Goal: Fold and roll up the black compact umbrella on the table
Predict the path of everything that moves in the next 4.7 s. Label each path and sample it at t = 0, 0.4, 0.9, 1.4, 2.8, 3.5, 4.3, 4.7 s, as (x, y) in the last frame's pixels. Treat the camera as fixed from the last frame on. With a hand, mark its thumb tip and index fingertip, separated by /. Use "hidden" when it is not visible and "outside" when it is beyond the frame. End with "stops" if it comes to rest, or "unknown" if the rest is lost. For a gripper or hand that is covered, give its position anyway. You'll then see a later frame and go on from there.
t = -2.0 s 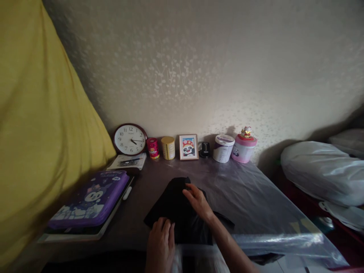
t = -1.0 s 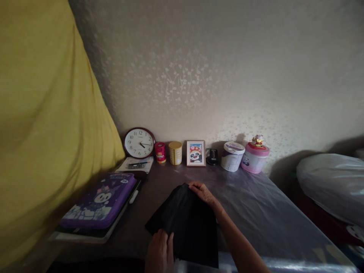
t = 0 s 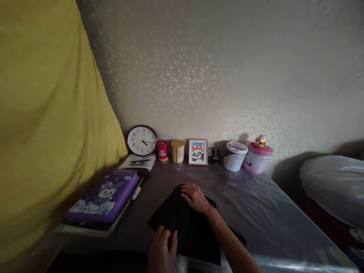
left hand: (175, 232)/(173, 240) (175, 231)/(172, 243) (174, 232)/(170, 238) (175, 234)/(176, 231) (179, 238)/(176, 231) (183, 250)/(181, 227) (177, 256)/(180, 227) (176, 254)/(176, 227)
right hand: (182, 195)/(180, 192) (179, 205)/(176, 205) (210, 199)/(204, 197) (223, 230)/(212, 226) (222, 233)/(211, 227) (220, 229)/(211, 226) (200, 202)/(192, 203) (189, 204)/(180, 197)

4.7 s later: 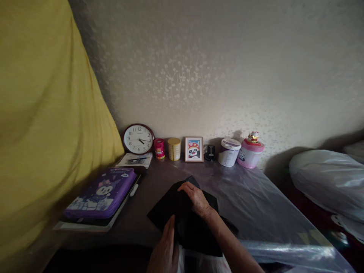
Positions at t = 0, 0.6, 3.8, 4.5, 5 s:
left hand: (174, 243)/(173, 219) (171, 249)/(180, 223) (170, 239)/(165, 223) (172, 242)/(168, 223) (175, 246)/(170, 223)
right hand: (185, 197)/(177, 191) (181, 190)/(175, 187) (208, 209)/(204, 205) (207, 206)/(199, 202) (191, 194)/(184, 193)

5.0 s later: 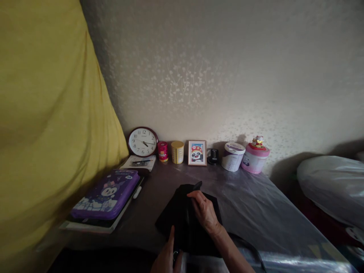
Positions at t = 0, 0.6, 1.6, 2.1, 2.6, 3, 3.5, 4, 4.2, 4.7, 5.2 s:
left hand: (177, 252)/(172, 228) (178, 256)/(169, 227) (177, 255)/(179, 230) (177, 257)/(176, 231) (176, 253)/(173, 230) (175, 251)/(173, 230) (176, 252)/(174, 230) (177, 253)/(174, 231) (177, 254)/(175, 230) (178, 255)/(177, 226) (177, 253)/(180, 231)
right hand: (193, 199)/(187, 197) (179, 200)/(173, 200) (186, 205)/(181, 202) (186, 197)/(183, 195) (212, 198)/(207, 195) (223, 230)/(213, 225) (217, 225)/(211, 225) (189, 201)/(184, 201) (182, 200)/(178, 200) (179, 200)/(174, 201) (177, 203)/(172, 202)

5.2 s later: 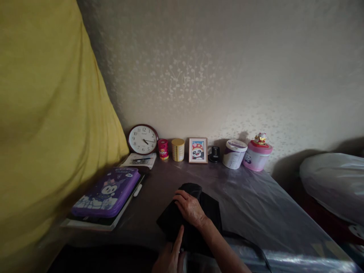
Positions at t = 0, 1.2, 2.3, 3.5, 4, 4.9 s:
left hand: (178, 251)/(181, 229) (176, 250)/(175, 228) (177, 248)/(174, 227) (179, 251)/(175, 227) (178, 251)/(181, 229) (178, 251)/(180, 229)
right hand: (177, 201)/(172, 200) (195, 187)/(191, 184) (223, 232)/(213, 227) (182, 204)/(177, 203) (178, 204)/(175, 204) (189, 199)/(185, 195)

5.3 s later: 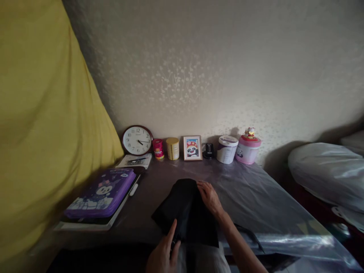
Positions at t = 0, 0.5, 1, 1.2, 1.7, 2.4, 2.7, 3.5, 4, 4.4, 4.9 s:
right hand: (200, 187)/(195, 184) (217, 207)/(211, 205) (215, 210)/(207, 208) (213, 211)/(206, 211) (193, 197)/(189, 198) (172, 195)/(168, 196) (171, 195)/(167, 197) (183, 186)/(180, 182) (197, 185)/(192, 183) (211, 200)/(205, 197) (208, 201)/(201, 200)

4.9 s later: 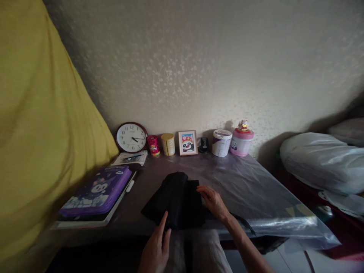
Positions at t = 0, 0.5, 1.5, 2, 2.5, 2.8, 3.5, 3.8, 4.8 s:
left hand: (167, 230)/(167, 213) (166, 229)/(166, 211) (166, 229)/(166, 212) (167, 228)/(166, 213) (168, 224)/(166, 212) (170, 227)/(169, 215) (172, 241)/(173, 214) stops
right hand: (203, 192)/(196, 192) (201, 200)/(191, 198) (206, 203)/(191, 195) (204, 203)/(191, 198) (201, 193)/(190, 190) (186, 188)/(179, 187) (176, 189)/(171, 190) stops

